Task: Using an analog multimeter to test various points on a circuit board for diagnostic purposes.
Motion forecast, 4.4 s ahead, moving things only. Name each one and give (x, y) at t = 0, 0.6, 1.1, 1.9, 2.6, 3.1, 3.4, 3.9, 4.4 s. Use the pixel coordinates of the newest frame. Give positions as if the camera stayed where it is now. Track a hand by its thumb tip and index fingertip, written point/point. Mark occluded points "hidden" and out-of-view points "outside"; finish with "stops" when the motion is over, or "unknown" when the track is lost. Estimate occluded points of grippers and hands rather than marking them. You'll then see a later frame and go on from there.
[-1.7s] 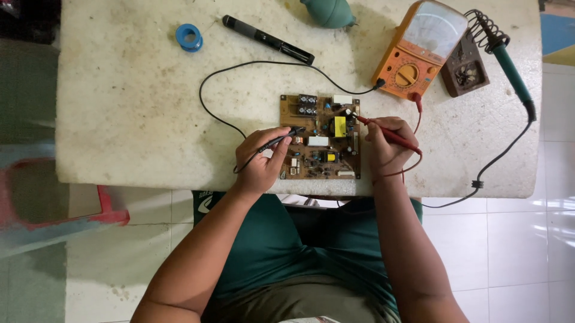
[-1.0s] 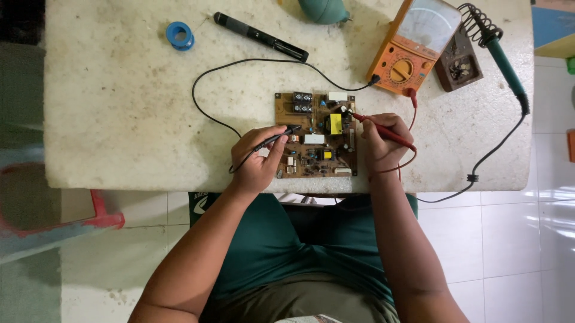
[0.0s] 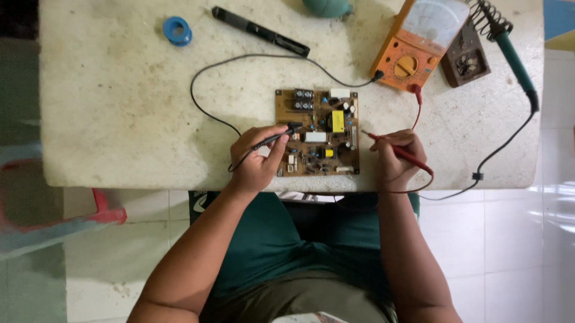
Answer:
red multimeter probe: (400, 153) (385, 150) (386, 148) (387, 148) (387, 148) (387, 148) (387, 148) (386, 148) (399, 163)
black multimeter probe: (272, 138) (273, 138) (269, 139) (283, 160) (287, 163) (288, 163) (288, 163) (283, 157) (284, 158)
left hand: (288, 135)/(286, 130) (287, 135)/(286, 129) (285, 135)/(284, 133) (300, 160)/(297, 162) (301, 161)/(301, 162) (303, 160)/(302, 163) (302, 161)/(303, 163) (296, 156)/(298, 159) (297, 156)/(296, 160)
right hand: (382, 139)/(387, 146) (373, 139)/(376, 141) (372, 137)/(377, 140) (373, 135)/(379, 139) (372, 134)/(379, 138) (372, 135)/(377, 140) (373, 135)/(378, 140) (372, 135)/(378, 138) (380, 151)/(390, 157)

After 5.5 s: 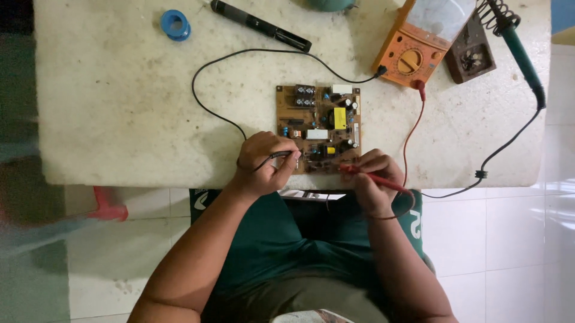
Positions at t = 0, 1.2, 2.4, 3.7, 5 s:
red multimeter probe: (373, 178) (366, 187) (362, 185) (360, 186) (420, 133)
black multimeter probe: (284, 154) (284, 154) (284, 154) (256, 135) (256, 134)
left hand: (299, 151)/(300, 155) (299, 152)/(299, 153) (299, 151)/(301, 153) (266, 127)/(269, 133) (271, 128)/(274, 134)
right hand: (354, 172)/(361, 173) (351, 179)/(360, 184) (346, 178)/(354, 183) (345, 179)/(353, 182) (402, 127)/(411, 120)

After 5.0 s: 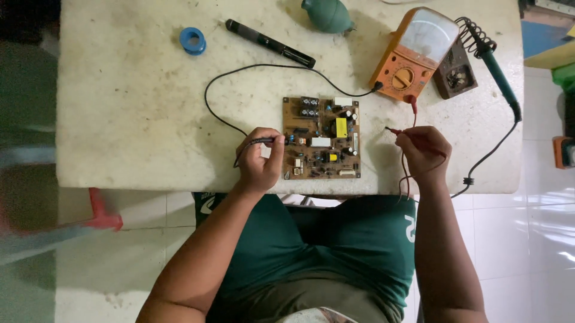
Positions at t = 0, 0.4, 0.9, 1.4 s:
red multimeter probe: (415, 141) (408, 146) (409, 151) (409, 151)
black multimeter probe: (267, 140) (260, 126) stops
left hand: (282, 134)/(283, 140) (270, 120)/(266, 123) (269, 124)/(266, 125) (274, 124)/(269, 124)
right hand: (398, 136)/(406, 131) (414, 145)/(426, 132) (453, 153)/(460, 150) (346, 180)/(354, 151)

